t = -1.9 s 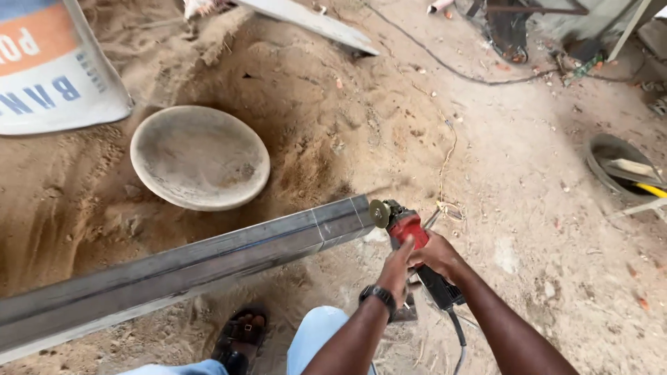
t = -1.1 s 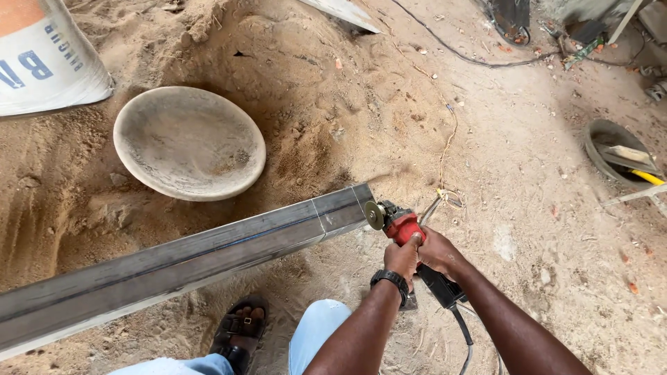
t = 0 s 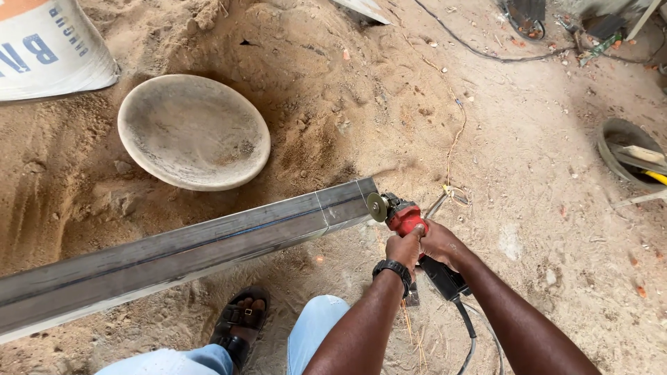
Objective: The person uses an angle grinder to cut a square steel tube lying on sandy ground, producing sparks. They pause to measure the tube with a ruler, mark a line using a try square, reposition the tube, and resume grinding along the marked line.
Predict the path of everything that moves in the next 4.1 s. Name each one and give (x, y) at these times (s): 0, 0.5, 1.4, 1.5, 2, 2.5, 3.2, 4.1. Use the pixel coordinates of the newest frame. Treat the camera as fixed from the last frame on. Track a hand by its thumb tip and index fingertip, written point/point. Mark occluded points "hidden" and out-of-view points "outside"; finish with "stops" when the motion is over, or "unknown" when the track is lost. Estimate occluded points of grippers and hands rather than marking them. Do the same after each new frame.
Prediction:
red and black angle grinder: (413, 227) (412, 225) (410, 218) (410, 218) (409, 216) (409, 214) (406, 208) (403, 202)
left hand: (420, 226)/(412, 233) (421, 225)/(412, 231) (420, 217)/(409, 227) (419, 216)/(406, 227) (417, 215)/(409, 227) (417, 214)/(403, 227) (414, 208)/(401, 218) (410, 200)/(396, 213)
right hand: (409, 242)/(416, 232) (409, 240)/(417, 231) (412, 235)/(416, 222) (412, 235)/(416, 223) (411, 232)/(416, 221) (404, 228)/(414, 221) (402, 224)/(411, 217) (399, 217)/(405, 213)

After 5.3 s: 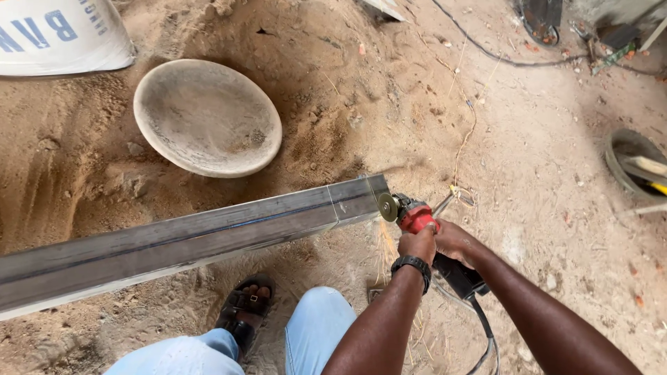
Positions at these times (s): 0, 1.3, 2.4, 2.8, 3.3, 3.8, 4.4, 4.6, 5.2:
red and black angle grinder: (423, 224) (418, 213) (415, 209) (417, 218) (415, 211) (410, 204) stops
left hand: (432, 224)/(415, 237) (428, 213)/(412, 227) (424, 211)/(411, 223) (424, 219)/(411, 230) (424, 211)/(411, 224) (417, 205)/(400, 214) stops
right hand: (421, 240)/(426, 229) (415, 227)/(419, 220) (411, 228)/(416, 222) (415, 236)/(416, 228) (414, 229)/(417, 224) (405, 220)/(408, 219) (403, 217)/(405, 217) stops

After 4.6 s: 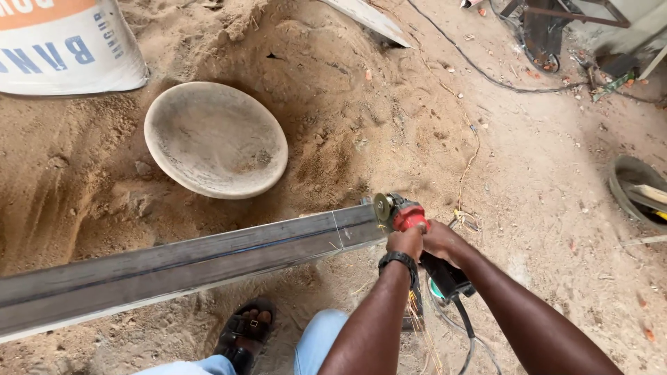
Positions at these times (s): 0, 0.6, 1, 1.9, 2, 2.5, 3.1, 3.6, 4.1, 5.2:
red and black angle grinder: (415, 223) (417, 222) (418, 221) (417, 217) (422, 224) (434, 257) (424, 270) (403, 267) (404, 297) (405, 286)
left hand: (423, 224)/(406, 236) (424, 224)/(408, 235) (426, 223)/(409, 235) (424, 219)/(408, 230) (429, 229)/(423, 237) (444, 271)/(431, 271) (442, 294)/(428, 288) (418, 285)/(413, 282) (411, 307)/(407, 305) (408, 295)/(395, 292)
right hand: (411, 239)/(415, 240) (412, 239)/(413, 235) (413, 237)/(417, 235) (414, 235)/(417, 234) (418, 238)/(423, 237) (429, 264)/(429, 259) (423, 265)/(423, 253) (399, 279)/(405, 260) (400, 304)/(407, 288) (412, 312)/(427, 279)

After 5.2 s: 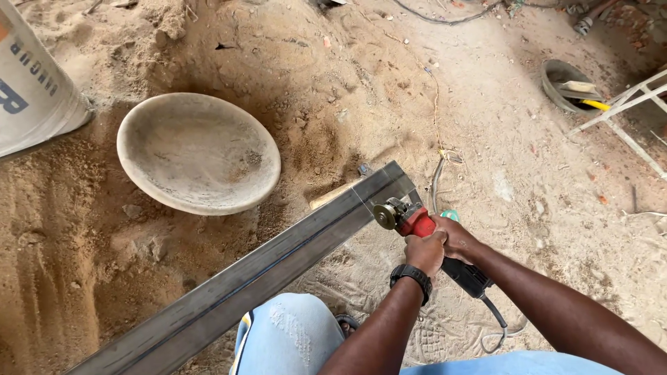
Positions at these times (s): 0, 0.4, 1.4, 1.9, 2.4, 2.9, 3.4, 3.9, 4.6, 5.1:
red and black angle grinder: (424, 227) (425, 226) (426, 220) (423, 216) (421, 214) (420, 211) (419, 208) (417, 206) (415, 204) (411, 204)
left hand: (442, 231)/(423, 234) (441, 227)/(427, 231) (444, 221)/(422, 233) (438, 218)/(428, 223) (436, 214)/(428, 222) (434, 209)/(424, 215) (432, 208)/(424, 211) (430, 204)/(421, 210) (428, 202)/(422, 207) (425, 203)/(419, 207)
right hand: (432, 247)/(431, 216) (431, 242)/(426, 223) (429, 237)/(425, 221) (425, 228)/(426, 214) (427, 216)/(424, 218) (423, 210)/(424, 217) (423, 205)/(418, 210) (421, 210)/(419, 210) (416, 213)/(410, 207) (412, 211)/(410, 207)

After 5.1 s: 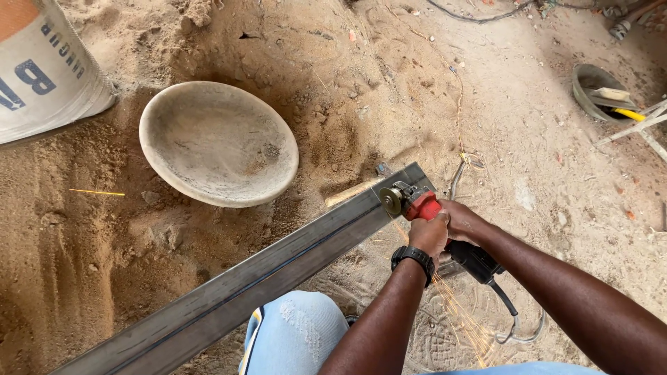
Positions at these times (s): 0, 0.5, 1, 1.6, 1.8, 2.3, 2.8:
left hand: (445, 212)/(438, 214) (443, 210)/(436, 213) (441, 208)/(434, 211) (439, 205)/(430, 209) (437, 205)/(432, 209) (435, 200)/(430, 204) (437, 205)/(431, 207)

